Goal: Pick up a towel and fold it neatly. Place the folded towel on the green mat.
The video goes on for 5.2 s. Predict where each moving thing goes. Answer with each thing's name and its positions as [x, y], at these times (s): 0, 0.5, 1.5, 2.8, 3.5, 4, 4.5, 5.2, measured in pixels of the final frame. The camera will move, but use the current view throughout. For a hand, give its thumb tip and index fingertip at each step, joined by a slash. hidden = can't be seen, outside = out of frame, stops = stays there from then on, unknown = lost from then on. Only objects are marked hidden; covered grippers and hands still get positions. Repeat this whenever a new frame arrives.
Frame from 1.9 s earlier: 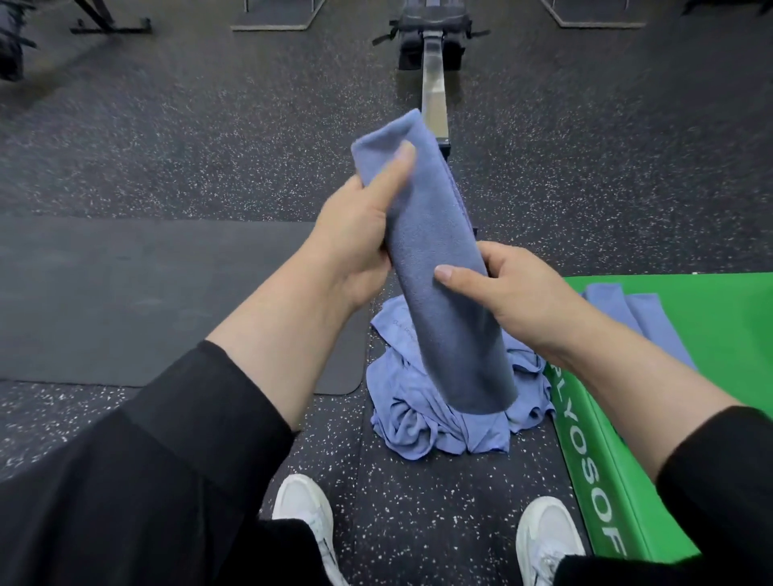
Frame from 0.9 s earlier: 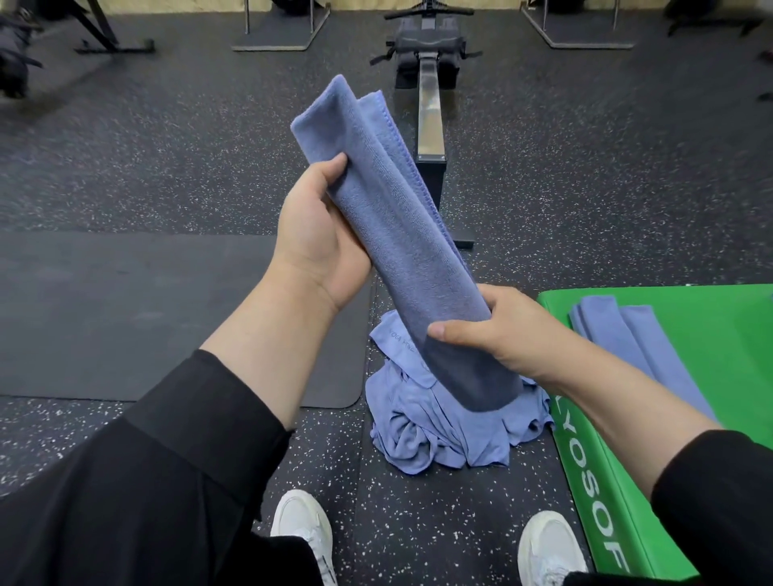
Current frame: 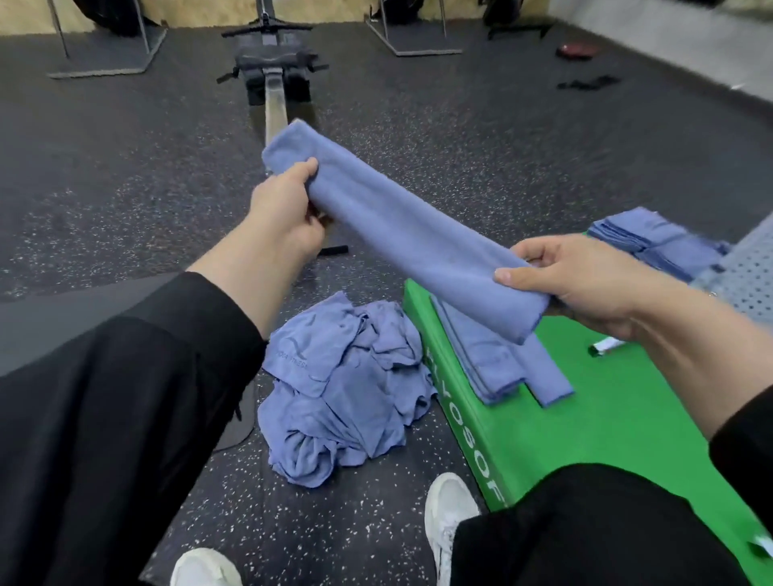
blue towel: [408, 232] [585, 294] [376, 259] stops
blue towel with logo: [312, 346] [312, 346] [312, 346] [312, 346] [314, 344] [325, 316] [356, 364] [317, 324]
left hand: [318, 167]/[312, 168] [483, 254]/[481, 248] [522, 332]/[528, 329] [289, 381]/[289, 384] [285, 370]/[282, 375] [283, 265]/[288, 248] [294, 275]/[301, 282] [254, 233]/[264, 262]
right hand: [496, 279]/[496, 280] [599, 375]/[595, 358] [548, 348]/[544, 348] [344, 383]/[326, 382] [328, 346]/[327, 345] [325, 232]/[304, 236] [289, 254]/[271, 244] [273, 224]/[271, 230]

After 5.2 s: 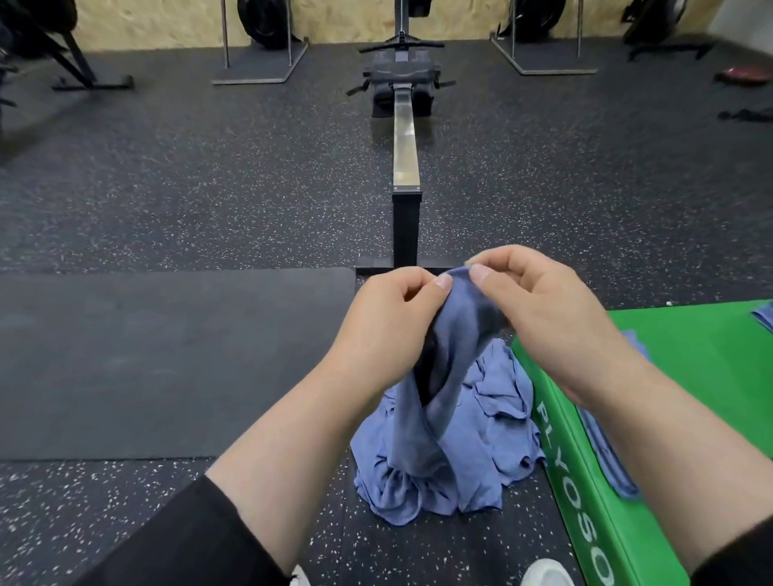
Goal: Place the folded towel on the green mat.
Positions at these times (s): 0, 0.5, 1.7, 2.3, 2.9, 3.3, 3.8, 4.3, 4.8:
blue towel with logo: [444, 362] [470, 356] [452, 364] [459, 383] [455, 352] [459, 385] [456, 373] [456, 367] [458, 380]
left hand: [444, 274]/[446, 307] [400, 337]/[404, 353] [394, 326]/[392, 343] [446, 287]/[426, 332] [384, 299]/[385, 319] [437, 292]/[415, 335] [393, 325]/[406, 329] [415, 300]/[412, 308] [430, 315]/[412, 323]
right hand: [472, 270]/[462, 274] [546, 236]/[542, 274] [498, 272]/[494, 296] [444, 325]/[444, 284] [487, 287]/[494, 309] [441, 332]/[443, 307] [471, 293]/[477, 313] [465, 304]/[467, 284] [471, 295]/[473, 308]

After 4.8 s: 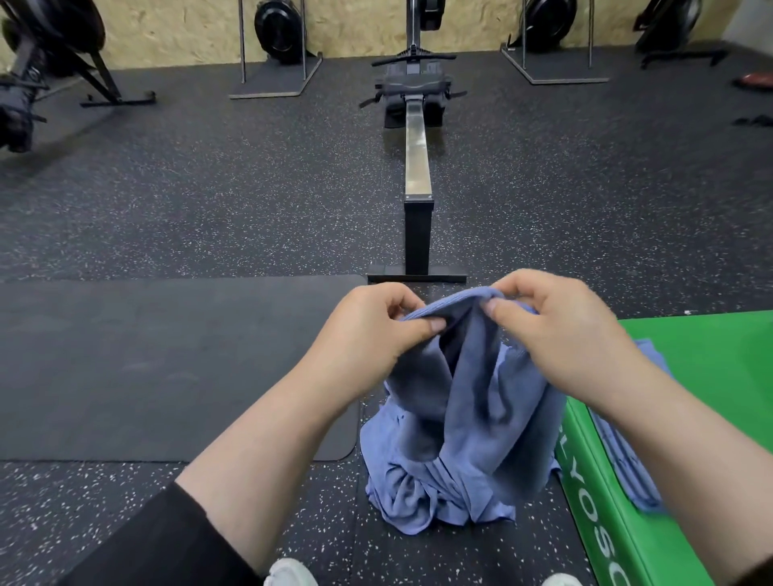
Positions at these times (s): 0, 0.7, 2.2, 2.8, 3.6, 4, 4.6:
blue towel with logo: [471, 387] [458, 406] [463, 398] [439, 398] [463, 407] [457, 387] [469, 369]
left hand: [443, 320]/[426, 328] [454, 328]/[440, 338] [389, 273]/[390, 310] [449, 307]/[451, 335] [458, 359]/[455, 358] [426, 353]/[413, 365] [345, 349]/[359, 349]
right hand: [484, 301]/[486, 314] [463, 327]/[463, 333] [490, 332]/[478, 336] [463, 323]/[442, 326] [484, 320]/[460, 329] [523, 293]/[501, 303] [545, 283]/[518, 288]

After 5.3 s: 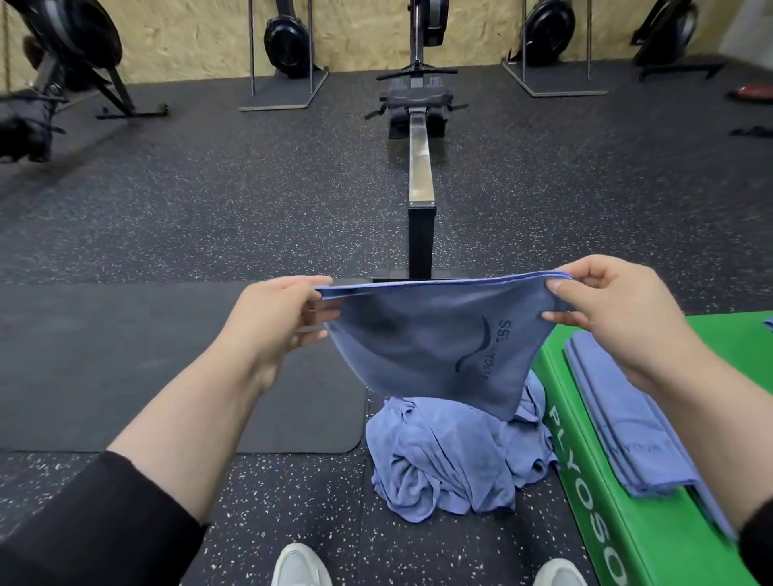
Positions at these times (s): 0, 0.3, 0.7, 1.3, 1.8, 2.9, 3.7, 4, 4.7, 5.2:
blue towel with logo: [441, 338] [436, 348] [437, 352] [398, 386] [471, 361] [422, 324] [427, 358] [438, 344] [455, 325] [453, 342]
left hand: [314, 301]/[336, 286] [326, 303]/[334, 303] [317, 280]/[314, 302] [444, 293]/[446, 302] [443, 321]/[423, 343] [302, 285]/[304, 300] [336, 289]/[338, 296] [397, 290]/[406, 296] [459, 329]/[480, 325] [424, 334]/[427, 316]
right hand: [550, 281]/[548, 284] [560, 288]/[555, 285] [568, 296]/[556, 290] [427, 343]/[424, 302] [462, 279]/[453, 291] [549, 267]/[536, 268] [525, 302]/[521, 293] [481, 305]/[476, 302] [461, 294]/[445, 302] [480, 301]/[458, 302]

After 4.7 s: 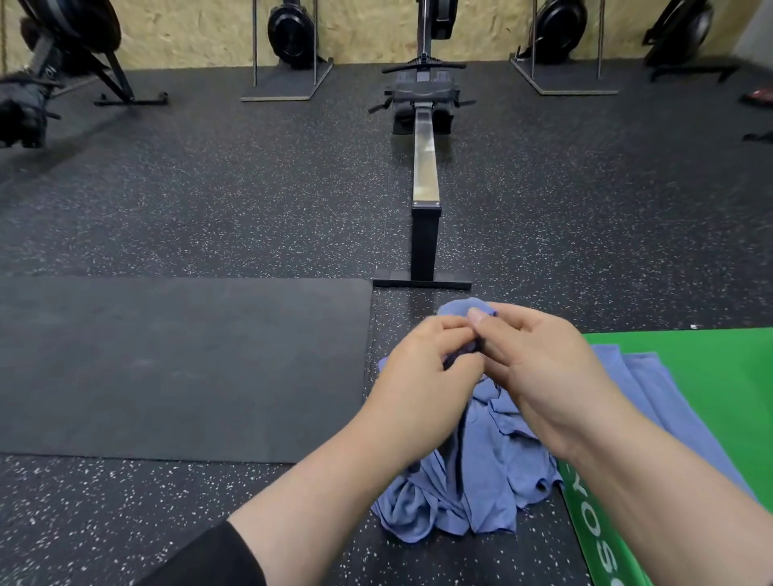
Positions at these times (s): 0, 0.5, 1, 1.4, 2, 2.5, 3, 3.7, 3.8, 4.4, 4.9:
blue towel with logo: [465, 350] [463, 369] [456, 389] [443, 355] [429, 367] [447, 389] [428, 396] [425, 379] [416, 370] [402, 341] [401, 362]
left hand: [470, 356]/[493, 351] [429, 358]/[433, 338] [402, 354]/[385, 365] [385, 325]/[371, 320] [366, 319]/[393, 309] [428, 342]/[407, 347] [403, 332]/[435, 330] [432, 298]/[429, 296] [423, 286]/[424, 279] [372, 241]/[371, 232] [321, 246]/[318, 245]
right hand: [472, 315]/[454, 322] [494, 323]/[469, 324] [508, 331]/[484, 326] [509, 310]/[498, 306] [471, 322]/[470, 329] [470, 319]/[476, 326] [446, 339]/[436, 343] [443, 319]/[466, 287] [430, 341]/[455, 296] [408, 381]/[422, 387] [428, 351]/[460, 388]

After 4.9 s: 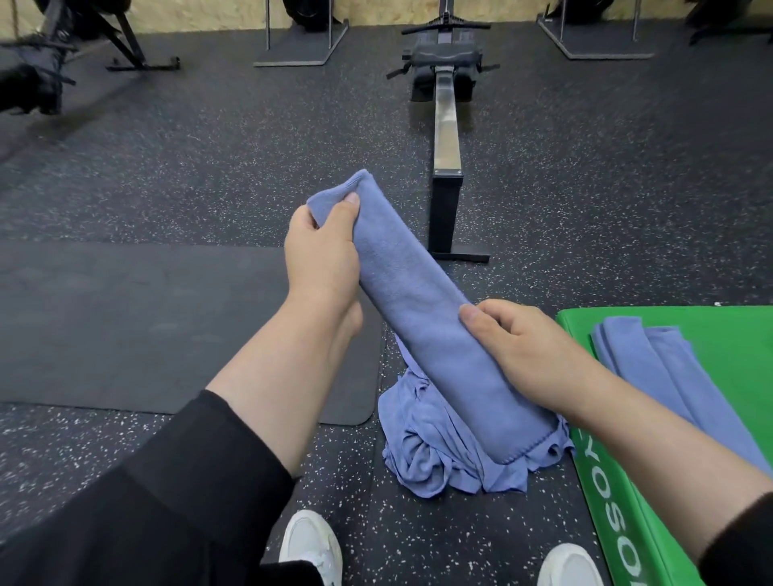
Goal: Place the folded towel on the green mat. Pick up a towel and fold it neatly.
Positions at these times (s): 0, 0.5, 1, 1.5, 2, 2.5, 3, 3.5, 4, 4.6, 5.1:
blue towel with logo: [429, 320] [475, 306] [711, 328] [700, 386] [657, 380] [649, 381] stops
blue towel: hidden hidden hidden hidden [530, 364] [530, 364] [530, 364] [530, 364] [521, 362] [532, 351] [457, 372]
left hand: [355, 201]/[351, 201] [378, 223]/[375, 225] [611, 230]/[614, 232] [659, 301]/[675, 293] [652, 414]/[653, 395] [514, 371]/[507, 369] [441, 390]/[433, 390] [473, 388]/[468, 386] [478, 373]/[474, 371] [518, 272]/[499, 211] [439, 217]/[426, 267]
right hand: [460, 306]/[489, 343] [559, 364]/[556, 365] outside [738, 465]/[748, 447] [681, 451]/[680, 436] [586, 371]/[579, 362] [516, 418]/[512, 412] [556, 429]/[544, 420] [540, 340]/[542, 349] [534, 263]/[523, 279] [495, 291]/[536, 320]

